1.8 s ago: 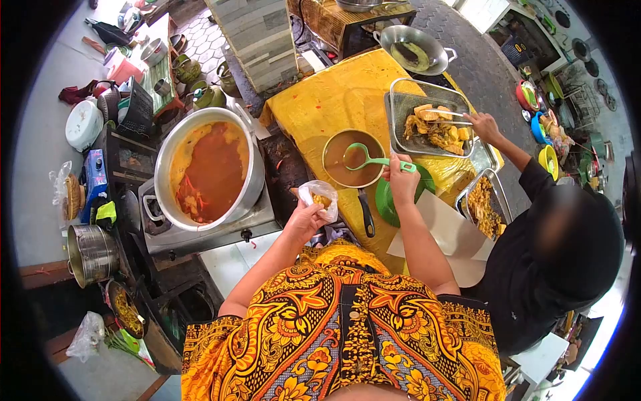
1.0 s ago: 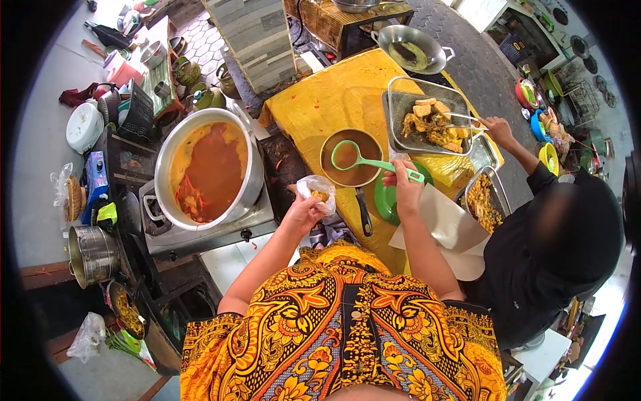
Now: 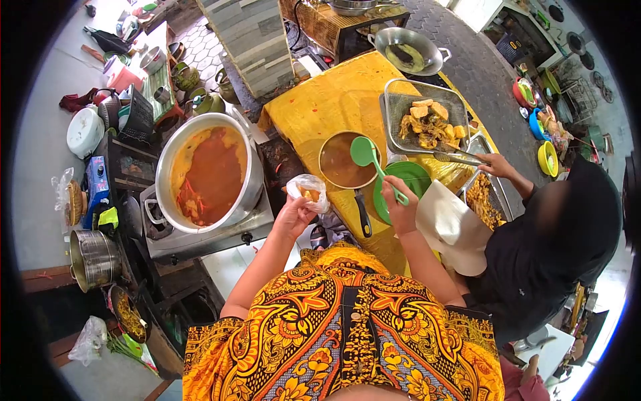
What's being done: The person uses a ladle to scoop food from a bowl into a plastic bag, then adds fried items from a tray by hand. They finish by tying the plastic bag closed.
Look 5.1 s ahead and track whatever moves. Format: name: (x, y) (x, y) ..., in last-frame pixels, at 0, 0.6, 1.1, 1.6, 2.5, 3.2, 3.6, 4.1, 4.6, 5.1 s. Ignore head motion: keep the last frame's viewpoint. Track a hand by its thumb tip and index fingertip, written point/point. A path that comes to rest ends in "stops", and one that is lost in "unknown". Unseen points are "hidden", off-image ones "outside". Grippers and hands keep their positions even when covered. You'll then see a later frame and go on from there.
green plastic ladle: (377, 165) (372, 170) (368, 171) (370, 172) (354, 183) (361, 179) (361, 176) (333, 198) (362, 160) (361, 163)
small clear plastic bag of food: (307, 192) (314, 202) (316, 201) (317, 201) (318, 204) (318, 202) (317, 198) (314, 197) stops
left hand: (308, 199)/(302, 184) (315, 209)/(310, 193) (317, 208)/(313, 193) (318, 207)/(314, 194) (319, 209)/(315, 197) (320, 207)/(316, 194) (320, 203)/(314, 190) (316, 201)/(310, 188) (313, 206)/(309, 191) (315, 210)/(309, 195)
right hand: (386, 186)/(387, 179) (375, 193)/(377, 185) (389, 184)/(386, 182) (387, 192)/(385, 187) (373, 215)/(372, 206) (388, 193)/(384, 189) (395, 188)/(389, 186) (359, 251)/(353, 241) (364, 195)/(363, 186) (361, 197)/(361, 188)

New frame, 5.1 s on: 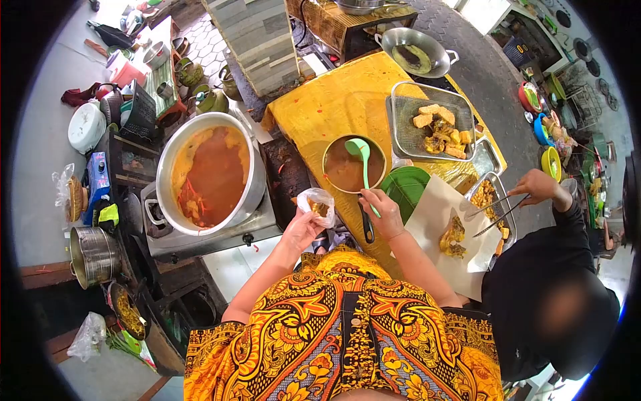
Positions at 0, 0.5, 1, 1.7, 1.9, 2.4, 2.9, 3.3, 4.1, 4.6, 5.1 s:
green plastic ladle: (366, 168) (356, 177) (349, 185) (355, 189) (356, 186) (356, 187) (361, 192) (336, 209) (369, 181) (351, 181) (350, 191)
right hand: (365, 202)/(365, 193) (362, 206)/(362, 197) (357, 216)/(358, 208) (360, 222)/(361, 213) (367, 217)/(368, 210) (368, 217)/(370, 210) (378, 221)/(377, 214) (357, 258)/(348, 251) (374, 207)/(375, 200) (358, 203)/(359, 196) (355, 225)/(356, 216)

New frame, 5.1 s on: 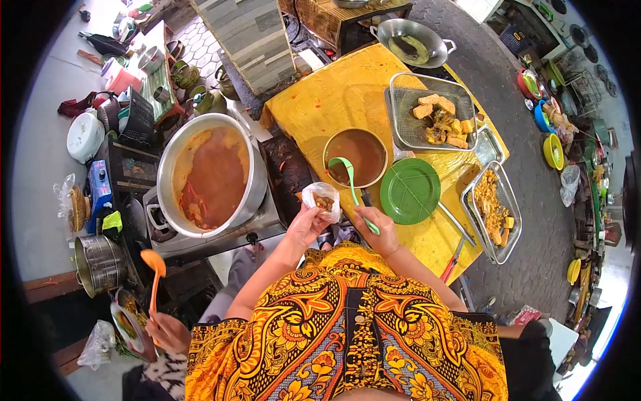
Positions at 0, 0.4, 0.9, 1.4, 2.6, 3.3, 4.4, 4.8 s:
green plastic ladle: (352, 185) (352, 190) (359, 181) (346, 201) (363, 184) (370, 169) (368, 154) (349, 136)
right hand: (358, 219)/(358, 210) (355, 226)/(355, 218) (374, 206)/(372, 201) (361, 235)/(360, 223) (375, 214)/(374, 205) (374, 211)/(371, 201) (354, 169)/(360, 169) (342, 138)/(350, 139)

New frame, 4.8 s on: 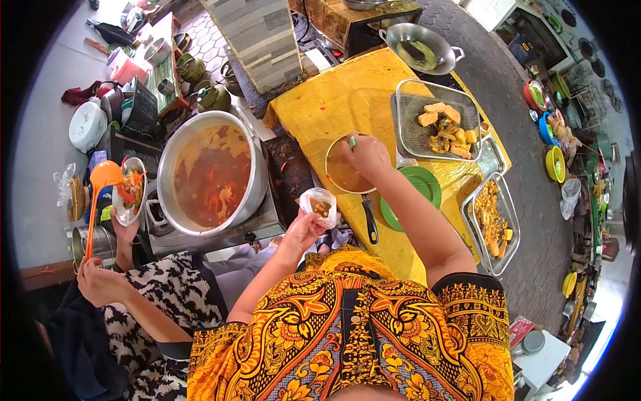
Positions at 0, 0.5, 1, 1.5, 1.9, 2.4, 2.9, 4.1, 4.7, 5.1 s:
green plastic ladle: (353, 142) (356, 156) (351, 159) (345, 172) (347, 181) (348, 191) (360, 182) (350, 200) (365, 167) (364, 175)
right hand: (346, 144)/(354, 145) (353, 135)/(358, 140) (352, 144)/(355, 148) (342, 191)/(345, 184) (345, 210)/(348, 200) (345, 227)/(346, 218) (373, 202)/(374, 196) (366, 241)/(365, 232) (375, 206)/(366, 198) (375, 211)/(372, 201)

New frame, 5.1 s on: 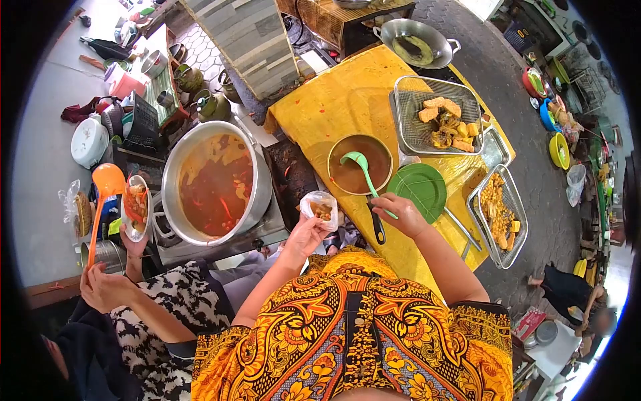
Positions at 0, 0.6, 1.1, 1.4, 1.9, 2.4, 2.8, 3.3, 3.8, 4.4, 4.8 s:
green plastic ladle: (367, 176) (367, 182) (366, 188) (366, 182) (355, 170) (357, 190) (357, 195) (361, 194) (348, 216) (376, 170) (371, 179)
right hand: (380, 213)/(376, 203) (385, 203)/(384, 196) (378, 211)/(378, 203) (378, 193)/(378, 190) (360, 179)/(363, 175) (361, 222)/(363, 211) (360, 231)/(360, 223) (367, 228)/(368, 218) (373, 266)/(364, 255) (387, 211)/(380, 204) (383, 208)/(382, 198)

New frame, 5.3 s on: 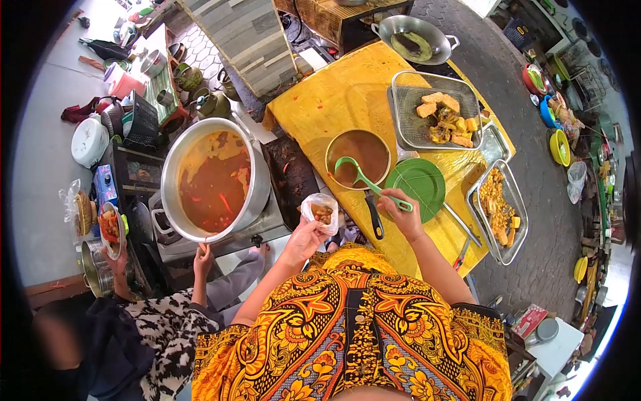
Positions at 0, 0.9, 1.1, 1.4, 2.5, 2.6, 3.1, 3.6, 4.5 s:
green plastic ladle: (366, 180) (362, 189) (363, 190) (361, 191) (349, 208) (367, 190) (379, 171) (384, 164) (381, 165)
left hand: (322, 225)/(316, 205) (321, 223)/(317, 205) (321, 223)/(317, 204) (324, 223)/(319, 202) (320, 209)/(314, 194) (318, 209)/(313, 193) (321, 217)/(313, 195) (320, 220)/(316, 202) (320, 222)/(314, 202)
right hand: (385, 201)/(383, 194) (372, 229)/(372, 219) (375, 226)/(375, 215) (371, 232)/(371, 221) (374, 258)/(364, 248) (376, 245)/(372, 233) (400, 168)/(399, 169) (407, 158)/(405, 160) (409, 157)/(407, 159)

